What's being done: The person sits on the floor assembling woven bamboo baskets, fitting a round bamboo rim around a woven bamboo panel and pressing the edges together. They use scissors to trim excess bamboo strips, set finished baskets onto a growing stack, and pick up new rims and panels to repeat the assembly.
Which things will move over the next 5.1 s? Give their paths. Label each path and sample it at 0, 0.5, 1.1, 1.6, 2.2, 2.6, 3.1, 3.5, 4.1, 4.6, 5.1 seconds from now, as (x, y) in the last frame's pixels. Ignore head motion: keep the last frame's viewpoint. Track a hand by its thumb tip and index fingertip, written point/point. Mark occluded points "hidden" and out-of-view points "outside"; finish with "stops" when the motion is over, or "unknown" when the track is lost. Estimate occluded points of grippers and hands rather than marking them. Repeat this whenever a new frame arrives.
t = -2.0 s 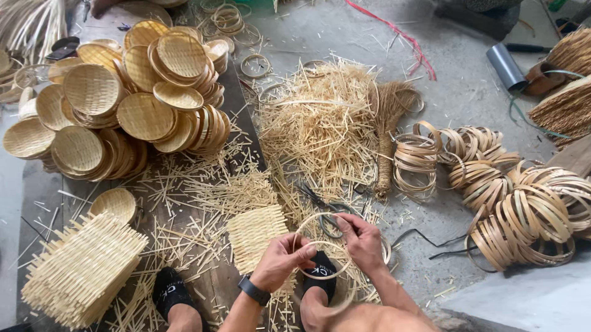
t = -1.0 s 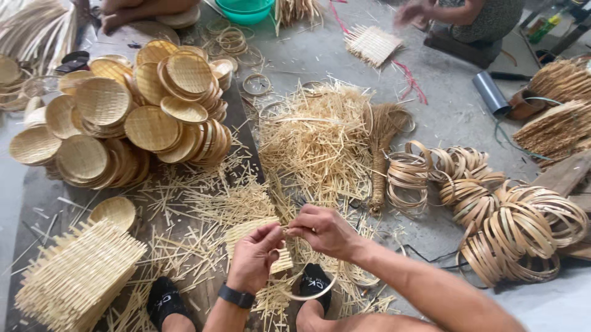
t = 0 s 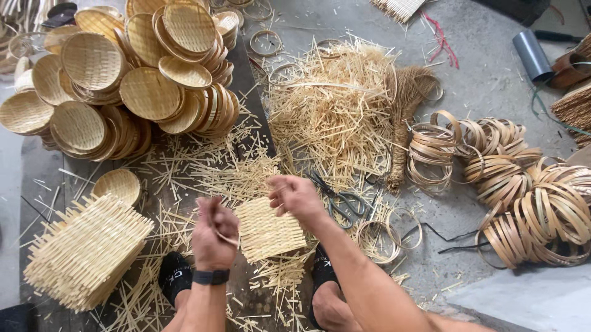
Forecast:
thin bamboo rim ring: (245, 214) (266, 234) (269, 221) (271, 227) (270, 225) (271, 226) (274, 230) (276, 229) (273, 230) (271, 230) (268, 233)
left hand: (212, 199)/(221, 209) (236, 200)/(231, 217) (246, 216)/(244, 212) (250, 227)/(246, 223) (250, 222)/(245, 219) (252, 219)/(247, 220) (258, 204)/(258, 197) (268, 201)/(269, 198) (271, 199)/(270, 203) (265, 202)/(261, 204) (256, 210)/(247, 208)
right hand: (270, 192)/(266, 190) (274, 195)/(273, 211) (290, 207)/(291, 205) (290, 217)/(292, 213) (287, 212)/(290, 209) (287, 213)/(291, 210) (286, 212)/(292, 210) (273, 246)/(273, 258) (279, 209)/(285, 213) stops

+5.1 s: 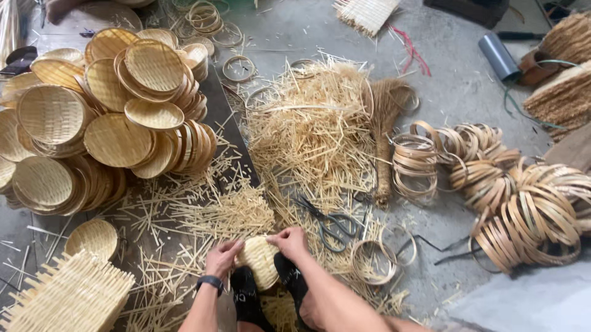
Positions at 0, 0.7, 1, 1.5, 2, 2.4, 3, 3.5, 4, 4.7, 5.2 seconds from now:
woven bamboo panel: (259, 261) (262, 255) (262, 251) (264, 249) (265, 251) (260, 253) (256, 249) (261, 251) (261, 251) (259, 253) (255, 254)
large metal scissors: (328, 222) (327, 222) (323, 220) (327, 243) (312, 242) (305, 239) (305, 237) (301, 236) stops
left hand: (244, 240)/(234, 238) (267, 288)/(266, 282) (281, 265)/(257, 239) (269, 274)/(277, 241) (270, 271)/(261, 244) (260, 274)/(262, 246) (276, 268)/(245, 243) (269, 273)/(261, 242) (272, 268)/(266, 238) (262, 271)/(260, 244) (271, 265)/(243, 244)
right hand: (265, 238)/(275, 239) (334, 238)/(339, 229) (329, 240)/(336, 218) (323, 257)/(336, 248) (323, 246)/(332, 241) (320, 236)/(327, 235) (321, 240)/(326, 233) (315, 240)/(325, 233) (314, 242)/(321, 230) (318, 242)/(323, 234) (312, 244)/(320, 233)

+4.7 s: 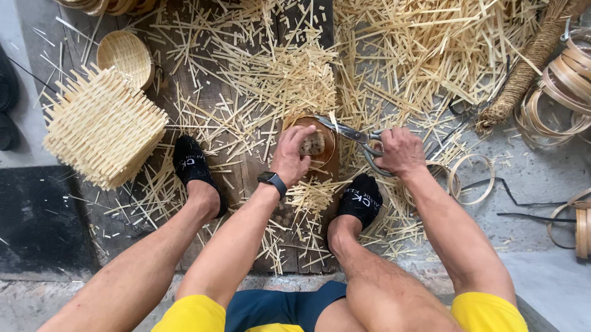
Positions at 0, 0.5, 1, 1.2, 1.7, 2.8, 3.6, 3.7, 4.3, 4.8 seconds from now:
woven bamboo panel: (309, 140) (305, 139) (305, 138) (305, 138) (307, 139) (321, 148) (318, 160) (318, 160) (315, 150) (315, 138)
round wooden mold with handle: (310, 141) (305, 139) (306, 138) (306, 138) (307, 139) (320, 149) (319, 160) (319, 155) (317, 146) (322, 159)
large metal scissors: (361, 138) (360, 137) (352, 134) (360, 135) (359, 132) (404, 119) stops
left hand: (306, 157)/(313, 129) (318, 154)/(293, 121) (321, 154)/(301, 121) (315, 158)/(306, 122) (311, 165)/(321, 130) (320, 147)/(302, 117) (303, 142)/(299, 137) (299, 139)/(299, 136) (302, 151)/(302, 154) (315, 135)/(319, 126)
right hand: (379, 146)/(389, 139) (370, 146)/(386, 138) (366, 145)/(380, 138) (382, 137)/(388, 139) (376, 138)/(386, 137) (392, 145)/(417, 126) (337, 144)/(339, 144) (340, 147)/(339, 150) (337, 154)/(339, 153) (330, 145)/(321, 150)

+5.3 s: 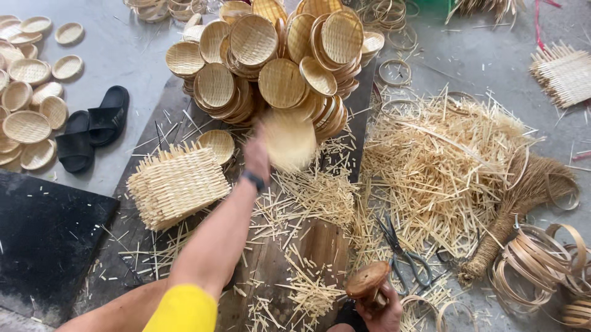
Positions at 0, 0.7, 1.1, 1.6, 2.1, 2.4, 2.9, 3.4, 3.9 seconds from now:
round wooden mold with handle: (369, 284) (381, 307) (400, 319) outside hidden hidden hidden hidden hidden
left hand: (258, 126)/(275, 134) (86, 230)/(77, 209) (71, 275)/(62, 256) outside/(71, 317) (100, 329)/(100, 315) outside outside outside outside
right hand: (386, 287)/(372, 274) (380, 291)/(369, 279) (381, 293)/(369, 280) outside/(393, 329) outside outside outside outside outside

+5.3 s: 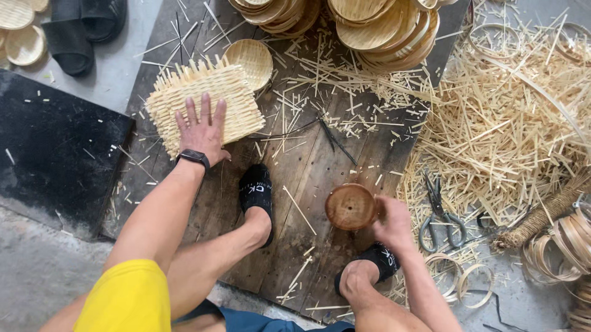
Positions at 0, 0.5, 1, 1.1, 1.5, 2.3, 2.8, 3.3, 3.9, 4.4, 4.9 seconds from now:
round wooden mold with handle: (351, 207) (344, 210) (344, 210) (344, 210) (344, 210) (347, 189) (351, 185) (351, 185) hidden hidden hidden
thin bamboo rim ring: (476, 286) (476, 286) (476, 286) (476, 286) (476, 286) (476, 286) (476, 286) (476, 286) (476, 286) (476, 286) (480, 301)
woven bamboo panel: (206, 103) (206, 103) (206, 103) (206, 103) (201, 105) (207, 101) (207, 100) (324, 90) (365, 196) (360, 201) (358, 202)
thin black tie strip: (325, 129) (318, 150) (506, 218) outside outside stops
left hand: (229, 157)/(221, 99) (216, 140)/(217, 98) (220, 146)/(209, 98) (221, 148)/(205, 98) (198, 128)/(187, 108) (213, 143)/(208, 113) (208, 146)/(200, 113) (264, 105)/(274, 100) (333, 184)/(322, 169) (317, 185)/(311, 174) (292, 176)/(272, 153)
right hand: (375, 213)/(377, 194) (311, 154)/(304, 142) (514, 197)/(508, 189) outside (442, 189)/(442, 179) (358, 201)/(354, 201) (364, 207)/(359, 207) (393, 206)/(382, 203) (368, 201)/(372, 200) (359, 201)/(364, 199) (457, 277)/(464, 284)

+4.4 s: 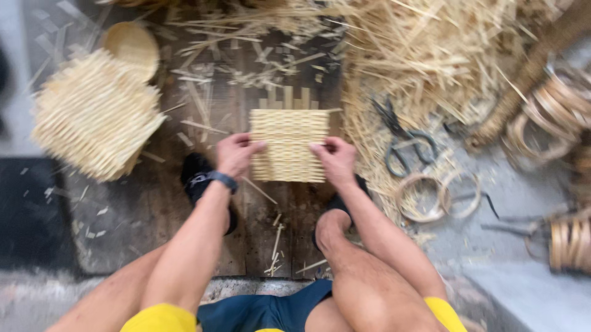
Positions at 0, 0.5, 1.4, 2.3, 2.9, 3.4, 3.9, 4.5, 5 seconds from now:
thin bamboo rim ring: (461, 194) (466, 199) (341, 230) (260, 227) (269, 185) (283, 148) stops
left hand: (264, 144)/(256, 135) (235, 144)/(207, 128) (305, 132)/(320, 135) (241, 92)/(272, 132) (265, 101)/(252, 122) (263, 124)/(263, 120) (261, 133)/(260, 129) (265, 135)/(261, 129) (268, 137)/(263, 131)
right hand: (312, 145)/(319, 140) (443, 184)/(452, 188) (338, 153)/(347, 132) (296, 126)/(292, 114) (321, 108)/(329, 138) (321, 130)/(324, 126) stops

